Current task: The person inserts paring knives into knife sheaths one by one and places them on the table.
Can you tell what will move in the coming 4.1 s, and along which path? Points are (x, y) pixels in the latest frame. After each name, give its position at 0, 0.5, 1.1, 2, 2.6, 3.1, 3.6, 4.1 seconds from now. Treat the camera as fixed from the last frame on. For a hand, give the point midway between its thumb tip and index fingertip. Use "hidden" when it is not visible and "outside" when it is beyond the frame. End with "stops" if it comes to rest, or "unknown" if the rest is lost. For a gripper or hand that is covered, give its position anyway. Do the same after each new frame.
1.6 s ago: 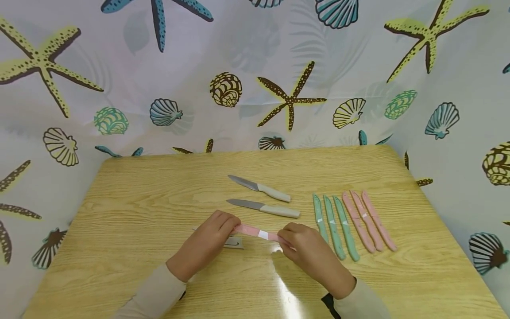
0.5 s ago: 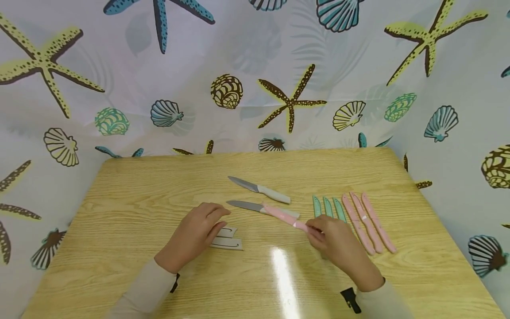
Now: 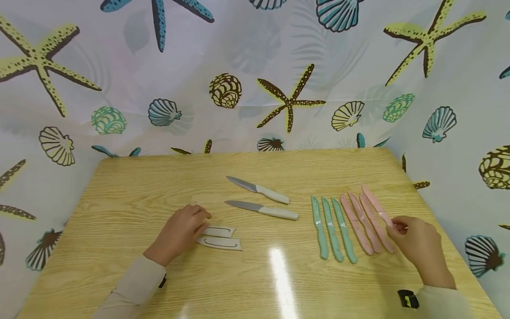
pink knife sheath: (373, 200) (382, 210) (377, 207) stops
white knife sheath: (214, 231) (214, 231) (214, 231) (220, 228) (223, 226) (217, 223) (217, 218) (206, 225)
right hand: (383, 221) (394, 232) (388, 232) (353, 224) (349, 228) (337, 226) (303, 217) (272, 211)

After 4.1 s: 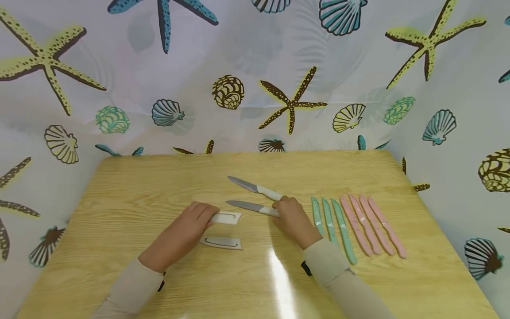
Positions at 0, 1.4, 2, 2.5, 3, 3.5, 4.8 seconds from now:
white-handled paring knife: (263, 209) (280, 221) (293, 231) (291, 234) (291, 235) (291, 235) (267, 235)
white knife sheath: (221, 217) (221, 217) (219, 214) (221, 213) (223, 215) (224, 215) (245, 230)
left hand: (221, 214) (221, 214) (218, 213) (222, 213) (224, 214) (224, 216) (242, 223)
right hand: (273, 211) (287, 224) (298, 235) (294, 237) (293, 237) (295, 237) (275, 236)

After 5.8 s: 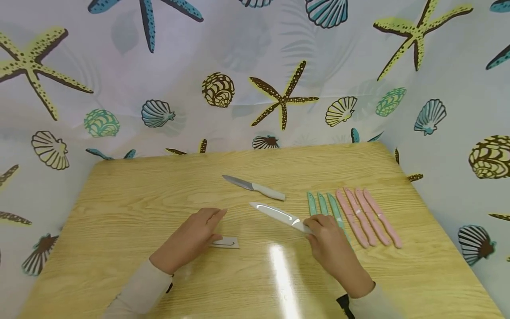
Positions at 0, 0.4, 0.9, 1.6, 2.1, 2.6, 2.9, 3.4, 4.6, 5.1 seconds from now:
white-handled paring knife: (298, 225) (361, 214) (399, 217) (398, 219) (397, 219) (396, 219) stops
white knife sheath: (273, 212) (342, 195) (383, 192) (386, 199) (384, 198) stops
white knife sheath: (220, 242) (220, 242) (217, 240) (219, 240) (227, 229) (227, 224) (225, 227) (223, 228) (224, 231) (227, 233)
left hand: (228, 220) (221, 236) (220, 240) (222, 236) (225, 228) stops
right hand: (305, 227) (364, 221) (396, 221) (398, 223) (397, 222) (395, 223) (395, 224) (385, 207) (267, 193) (274, 199)

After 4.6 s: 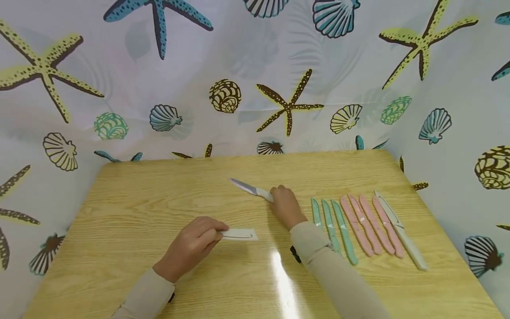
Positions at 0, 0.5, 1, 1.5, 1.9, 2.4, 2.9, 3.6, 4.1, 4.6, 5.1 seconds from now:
white-handled paring knife: (259, 191) (265, 197) (276, 201) (294, 221) (299, 237) (294, 243) (295, 244) (281, 244) (269, 245) (266, 245) (272, 242)
white knife sheath: (235, 234) (236, 235) (237, 234) (235, 231) (233, 228) (231, 226) (230, 226) (238, 239) (241, 242) (240, 243) (245, 241)
right hand: (271, 198) (278, 204) (290, 210) (310, 229) (317, 244) (311, 253) (312, 251) (301, 245) (291, 246) (285, 246) (293, 242)

